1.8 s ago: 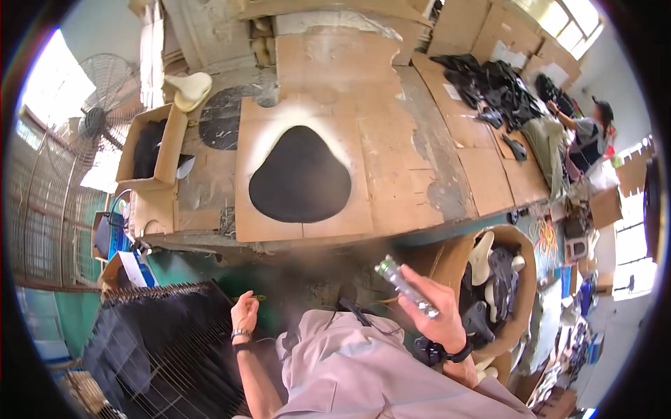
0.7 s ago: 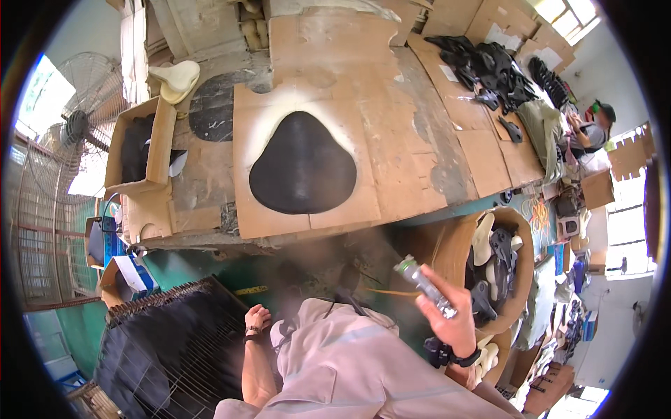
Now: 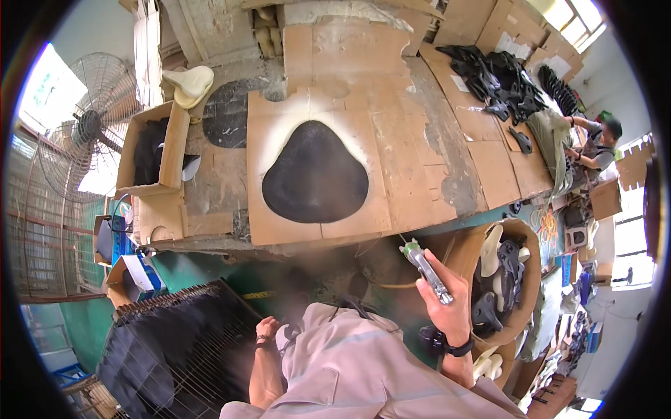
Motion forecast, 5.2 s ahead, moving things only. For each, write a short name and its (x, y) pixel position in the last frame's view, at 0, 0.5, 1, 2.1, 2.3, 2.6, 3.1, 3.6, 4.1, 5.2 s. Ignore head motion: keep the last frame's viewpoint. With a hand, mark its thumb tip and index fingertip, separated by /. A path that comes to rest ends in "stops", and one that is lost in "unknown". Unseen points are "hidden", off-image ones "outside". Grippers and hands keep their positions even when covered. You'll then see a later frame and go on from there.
silver and green spray gun: (427, 272) (431, 280) (439, 301) (439, 319) (435, 326) (432, 322) (421, 307) (391, 302) (353, 332) (400, 300)
black saddle cover piece: (315, 176) (315, 176) (315, 176) (315, 176) (316, 176) (317, 175) (261, 130) hidden outside hidden
left hand: (274, 319)/(273, 317) (268, 306)/(275, 301) (279, 316)/(277, 313) (278, 209)/(271, 204) (279, 209)/(272, 204) (277, 201)/(274, 197) (232, 159)/(240, 135) outside/(164, 413) outside (252, 325)/(242, 315)
right hand: (422, 282)/(429, 254) (423, 290)/(432, 257) (436, 312)/(441, 279) (430, 329)/(441, 302) (428, 338)/(440, 307) (424, 331)/(436, 302) (416, 317)/(421, 289) (397, 313)/(379, 296) (365, 336)/(337, 330) (400, 311)/(394, 286)

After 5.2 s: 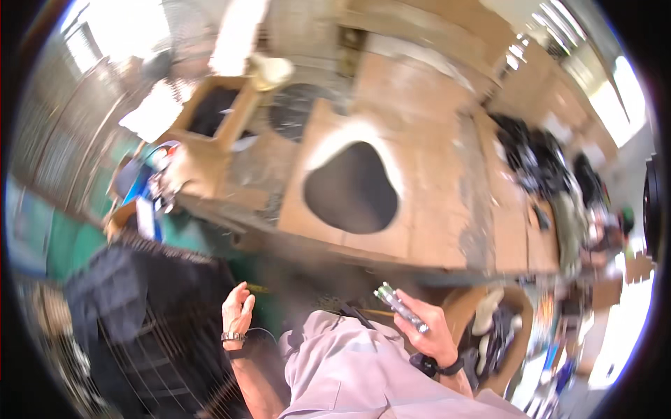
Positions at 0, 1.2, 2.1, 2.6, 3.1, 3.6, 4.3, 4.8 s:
silver and green spray gun: (402, 308) (442, 304) (432, 320) (431, 307) (420, 316) (455, 320) (435, 338) (435, 337)
left hand: (248, 301)/(242, 289) (266, 303)/(266, 299) (268, 309)/(268, 308) (269, 296)/(272, 295) (269, 304)/(268, 304) (270, 287)/(273, 283) (308, 210)/(305, 204) (310, 202)/(308, 201)
right hand: (399, 319)/(400, 293) (431, 317)/(442, 289) (424, 331)/(435, 307) (421, 319)/(437, 287) (419, 327)/(430, 292) (443, 332)/(456, 307) (425, 343)/(442, 321) (427, 342)/(445, 321)

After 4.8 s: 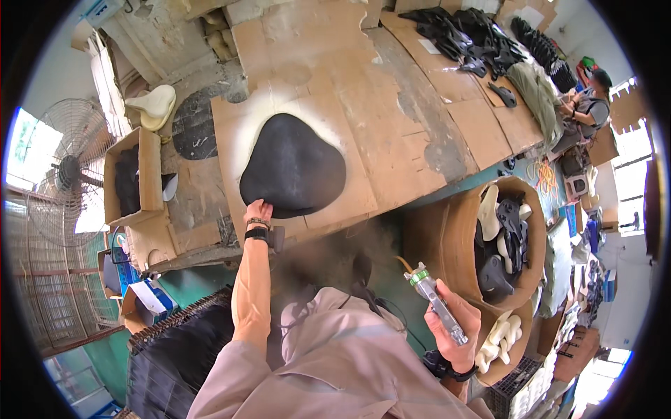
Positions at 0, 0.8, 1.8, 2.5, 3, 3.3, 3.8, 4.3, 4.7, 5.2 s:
silver and green spray gun: (437, 304) (386, 275) (338, 291) (412, 271) (411, 264) (409, 282) (383, 275) (424, 266) (425, 275) (412, 288)
black saddle cover piece: (291, 169) (197, 298) outside stops
left hand: (259, 197)/(258, 197) (186, 336)/(181, 324) outside (291, 322)/(292, 326) (268, 302)/(269, 301) (275, 308)/(276, 308) (275, 303)/(277, 302) (278, 304)/(278, 303) (275, 296)/(275, 294) (279, 297)/(280, 296)
right hand: (430, 312)/(442, 282) (391, 284)/(374, 264) (352, 295)/(321, 287) (410, 285)/(411, 255) (407, 280)/(409, 244) (411, 294)/(408, 259) (382, 289)/(376, 251) (421, 278)/(421, 244) (419, 291)/(418, 253) (414, 301)/(410, 263)

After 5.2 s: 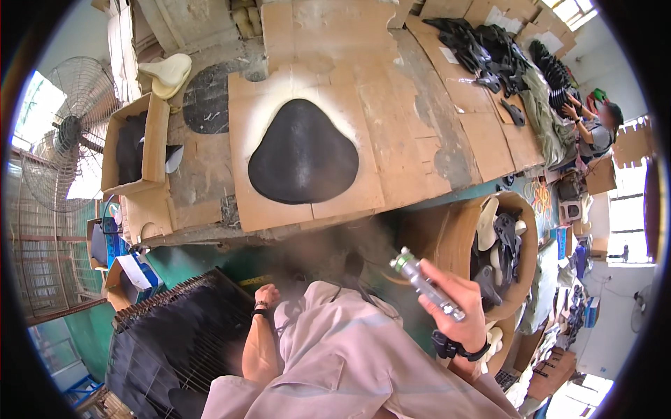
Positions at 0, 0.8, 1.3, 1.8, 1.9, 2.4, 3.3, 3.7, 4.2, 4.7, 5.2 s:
silver and green spray gun: (428, 286) (446, 302) (430, 306) (410, 288) (399, 285) (361, 280) (324, 303) (333, 300) (342, 297) (351, 294) (381, 284)
black saddle cover piece: (303, 155) (303, 155) (301, 155) (192, 163) (149, 206) (76, 327) (145, 381) stops
hinged wire rack shelf: hidden hidden hidden hidden hidden hidden hidden hidden hidden outside (170, 369)
left hand: (272, 285)/(272, 285) (267, 190)/(259, 186) (260, 177)/(259, 176) (173, 189)/(179, 167) (138, 219)/(137, 197) (78, 360)/(70, 349) unknown
right hand: (427, 298)/(429, 261) (433, 315)/(444, 286) (422, 315)/(432, 288) (405, 299)/(405, 272) (398, 298)/(393, 271) (365, 292)/(348, 269) (338, 305)/(316, 299) (357, 313)/(336, 312) (345, 330)/(326, 325) (362, 297)/(344, 288) (391, 288)/(373, 276)

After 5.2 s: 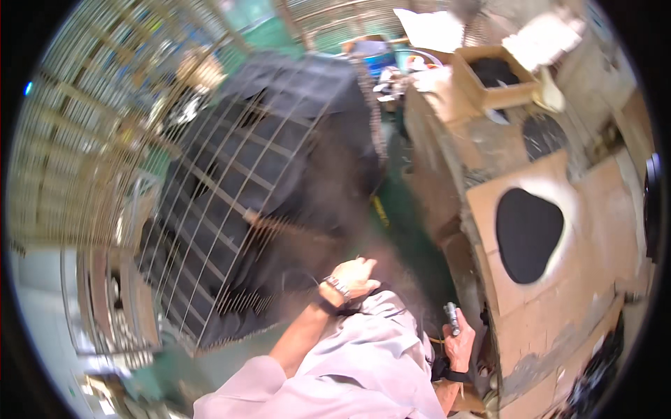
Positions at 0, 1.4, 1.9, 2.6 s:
silver and green spray gun: (452, 318) (503, 342) (521, 346) (521, 336)
left hand: (377, 283)/(371, 261) (382, 222)/(383, 224) stops
right hand: (449, 328)/(458, 310) (492, 344)/(516, 334) (514, 345)/(532, 342) (513, 338)/(539, 326)

